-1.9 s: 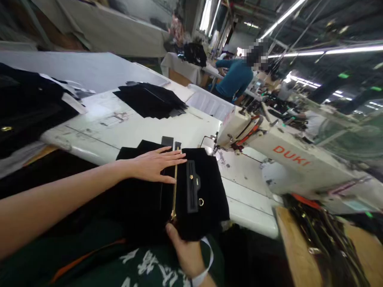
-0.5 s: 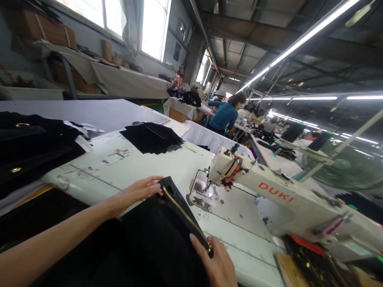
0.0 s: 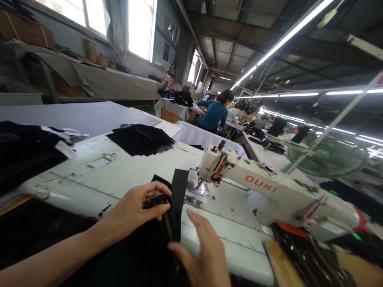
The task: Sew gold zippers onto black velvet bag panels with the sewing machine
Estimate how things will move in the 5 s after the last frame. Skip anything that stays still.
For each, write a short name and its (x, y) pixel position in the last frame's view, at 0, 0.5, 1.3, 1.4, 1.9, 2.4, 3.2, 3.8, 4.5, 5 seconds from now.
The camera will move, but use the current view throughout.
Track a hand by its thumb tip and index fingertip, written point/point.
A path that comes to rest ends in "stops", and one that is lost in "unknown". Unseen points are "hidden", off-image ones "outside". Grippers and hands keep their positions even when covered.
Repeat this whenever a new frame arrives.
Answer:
black velvet bag piece with sewn gold zipper: (153, 247) (152, 261) (151, 271) (151, 270) (160, 260) (159, 252) (157, 255) (155, 256) (157, 268) (152, 282)
left hand: (171, 205)/(168, 198) (171, 226)/(167, 218) (173, 222)/(168, 226) (172, 221)/(168, 224) (173, 226)/(163, 230) (170, 218)/(171, 216) (172, 222)/(174, 218) (165, 223)/(168, 219) (155, 237)/(166, 238) (146, 255)/(159, 262)
right hand: (173, 248)/(183, 217) (172, 243)/(168, 249) (181, 234)/(177, 235) (183, 233)/(177, 236) (185, 233)/(180, 237) (182, 234)/(178, 238) (180, 230)/(177, 229) (191, 219)/(188, 220) (175, 243)/(171, 231) (165, 263)/(162, 253)

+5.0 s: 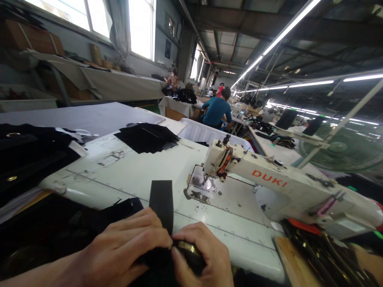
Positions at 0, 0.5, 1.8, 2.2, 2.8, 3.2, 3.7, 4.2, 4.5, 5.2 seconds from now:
black velvet bag piece with sewn gold zipper: (160, 269) (158, 272) (125, 247) (130, 254) (153, 257) (150, 263) (144, 279) (144, 281) (149, 282) (154, 281)
left hand: (154, 244)/(167, 251) (155, 245)/(166, 255) (116, 202)/(109, 193) unknown
right hand: (173, 252)/(169, 243) (172, 251)/(168, 248) (155, 253)/(170, 246) (150, 251)/(163, 242) (190, 224)/(190, 228) (170, 243)/(176, 245) (165, 256)/(170, 264) (162, 258)/(169, 256) (165, 253)/(169, 260) (170, 248)/(173, 252)

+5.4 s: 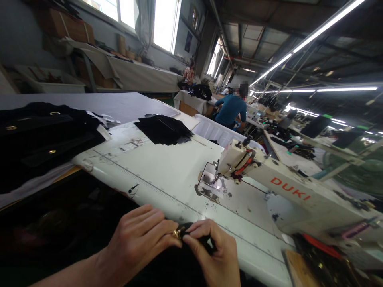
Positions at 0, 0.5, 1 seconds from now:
black velvet bag piece with sewn gold zipper: (171, 265) (174, 268) (178, 264)
left hand: (177, 234)/(179, 234) (173, 243)/(180, 219) (182, 235)/(189, 238)
right hand: (189, 235)/(190, 243) (191, 236)/(197, 240) (196, 242)/(199, 241)

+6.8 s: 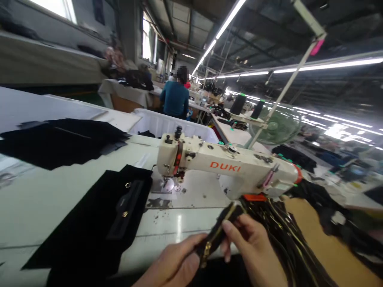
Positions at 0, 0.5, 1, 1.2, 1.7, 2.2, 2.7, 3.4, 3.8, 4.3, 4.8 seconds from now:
black velvet panel with leather trim: (99, 227) (99, 227) (108, 224) (100, 222) (136, 224) (134, 221) (135, 216) (132, 216) (131, 215) (131, 210) (130, 208)
gold zipper on black tape: (214, 237) (153, 230) (165, 230) (164, 223) (169, 222) (167, 223) (167, 220) (163, 221) (164, 221) (164, 215) (163, 215)
left hand: (191, 257)/(201, 238) (165, 233)/(152, 268) (137, 190)/(142, 187) (146, 180)/(152, 170) (151, 192)/(154, 180) (154, 212)/(164, 193) (154, 211)/(163, 193) (151, 212)/(167, 193) (151, 212)/(167, 193) (150, 210)/(165, 191) (151, 208)/(166, 188)
right hand: (223, 220)/(224, 232) (156, 211)/(161, 212) (167, 203)/(161, 198) (167, 205)/(160, 198) (170, 207)/(161, 199) (167, 208)/(161, 197) (168, 207)/(161, 198) (167, 208)/(161, 198) (170, 201)/(162, 191) (168, 199)/(162, 188) (168, 198)/(163, 187)

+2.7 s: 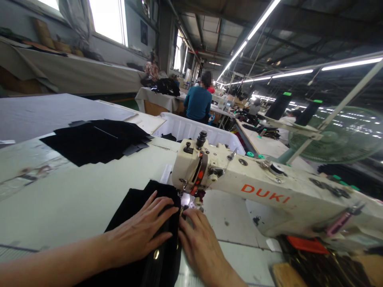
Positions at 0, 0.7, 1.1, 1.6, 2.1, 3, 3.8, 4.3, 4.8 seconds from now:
black velvet panel with leather trim: (145, 235) (142, 234) (140, 233) (142, 226) (142, 223) (144, 220) (128, 234) (133, 229) (127, 235)
gold zipper on black tape: (180, 251) (175, 251) (176, 249) (177, 239) (176, 239) (179, 234) (175, 239) (210, 226) (175, 250)
left hand: (167, 233)/(178, 211) (163, 233)/(183, 212) (163, 233)/(183, 212) (162, 230)/(181, 209) (163, 228)/(183, 206) (162, 226)/(182, 203) (136, 285)/(165, 269) (157, 222)/(164, 215) outside/(164, 273)
right hand: (182, 231)/(175, 217) (182, 232)/(176, 217) (185, 222)/(178, 207) (183, 217)/(178, 203) stops

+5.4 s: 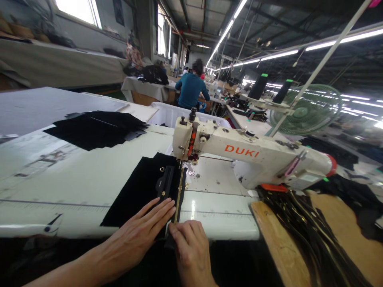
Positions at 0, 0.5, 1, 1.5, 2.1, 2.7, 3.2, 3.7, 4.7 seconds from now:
black velvet panel with leather trim: (145, 194) (143, 193) (146, 182) (151, 175) (152, 178) (152, 178) (151, 176) (154, 168) (158, 158)
gold zipper on black tape: (179, 199) (178, 198) (179, 189) (180, 184) (179, 187) (179, 187) (180, 185) (180, 178) (181, 170)
left hand: (152, 226)/(180, 212) (156, 254)/(178, 211) (166, 212)/(185, 199) (167, 217)/(184, 184) (172, 213)/(186, 187) (172, 212)/(185, 189) (169, 215)/(184, 190) (170, 202)/(185, 179) (172, 188)/(182, 172)
right hand: (175, 232)/(168, 224) (194, 192)/(179, 184) (191, 185)/(176, 175) (189, 175)/(184, 173) (189, 172)/(187, 170) (188, 168)/(187, 168) (188, 173)/(186, 168) (188, 179)/(182, 172) (188, 184)/(179, 173)

